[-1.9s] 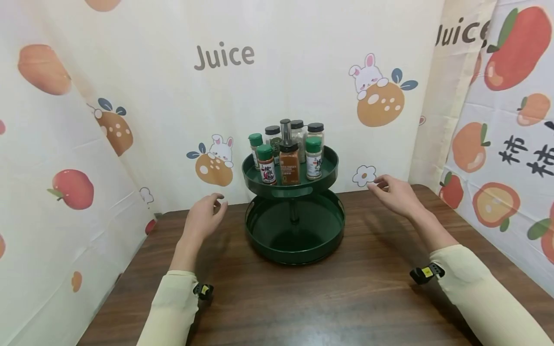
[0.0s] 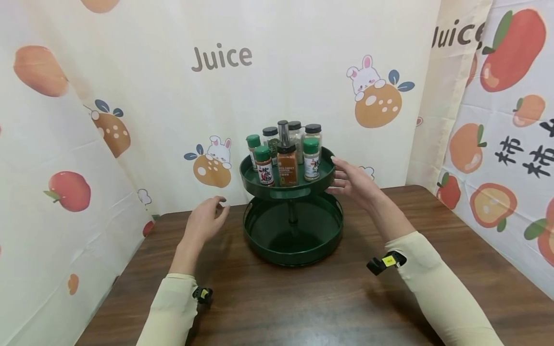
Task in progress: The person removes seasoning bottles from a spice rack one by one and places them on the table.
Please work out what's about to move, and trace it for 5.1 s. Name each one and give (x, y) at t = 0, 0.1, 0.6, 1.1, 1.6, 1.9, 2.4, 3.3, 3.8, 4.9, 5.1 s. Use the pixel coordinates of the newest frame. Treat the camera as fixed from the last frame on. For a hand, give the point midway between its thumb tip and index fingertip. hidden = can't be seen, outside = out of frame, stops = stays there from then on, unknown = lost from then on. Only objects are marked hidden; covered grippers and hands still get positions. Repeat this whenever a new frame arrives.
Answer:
left hand: (226, 205) (226, 205) (228, 206) (227, 206) (225, 199) (224, 190) (243, 154) (267, 154) (267, 157) (272, 150) (278, 155)

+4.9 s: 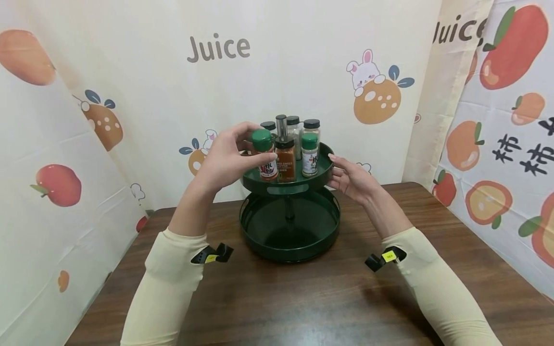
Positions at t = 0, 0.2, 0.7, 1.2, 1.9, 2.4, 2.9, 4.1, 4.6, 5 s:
green-capped red spice bottle: (265, 156) (272, 160) (286, 182) (295, 206) (314, 240) (327, 249) (338, 252) stops
left hand: (270, 145) (277, 151) (292, 171) (304, 197) (325, 237) (337, 246) (347, 252) stops

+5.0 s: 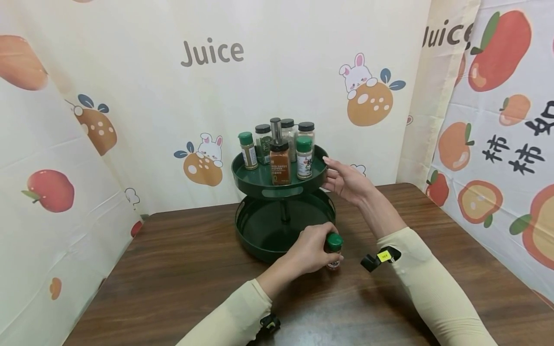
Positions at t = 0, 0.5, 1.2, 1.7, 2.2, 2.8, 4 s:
left hand: (342, 249) (341, 249) (342, 248) (337, 232) (335, 224) (310, 201) (284, 163)

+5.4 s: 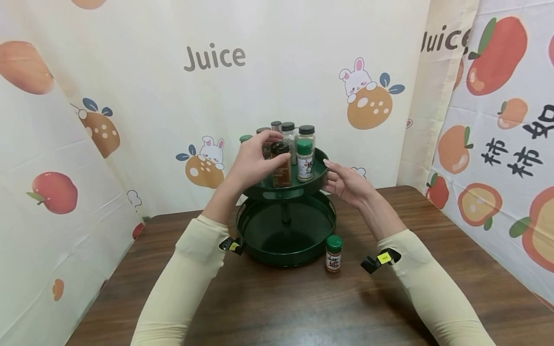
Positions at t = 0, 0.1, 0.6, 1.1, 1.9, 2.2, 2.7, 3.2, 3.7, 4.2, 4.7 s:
left hand: (285, 145) (286, 146) (287, 150) (287, 150) (286, 157) (286, 156) (286, 157) (287, 153) (287, 144) (289, 144) (297, 148)

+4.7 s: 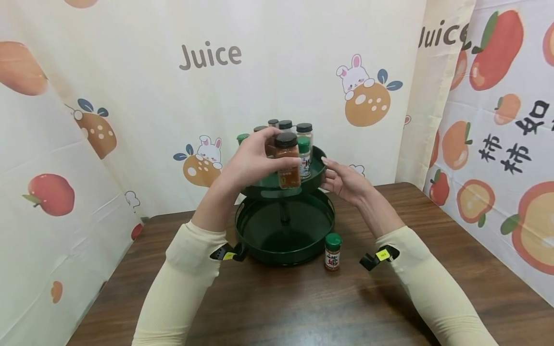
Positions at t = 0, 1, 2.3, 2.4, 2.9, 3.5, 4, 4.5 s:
black-capped brown spice jar: (288, 161) (295, 175) (304, 218) (304, 218) (307, 227) (309, 242) (309, 247) (311, 253)
left hand: (294, 148) (302, 165) (313, 211) (313, 212) (316, 221) (318, 236) (317, 241) (320, 248)

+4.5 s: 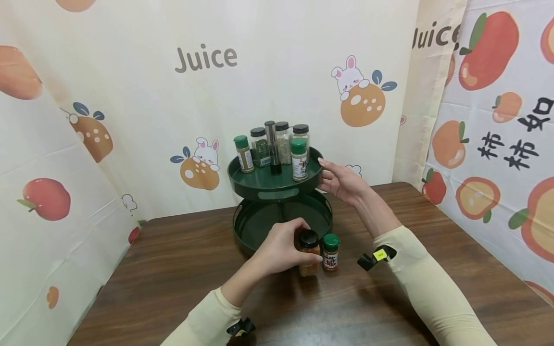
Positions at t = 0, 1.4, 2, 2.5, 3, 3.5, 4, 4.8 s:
black-capped brown spice jar: (309, 253) (314, 263) stops
left hand: (317, 248) (322, 262) stops

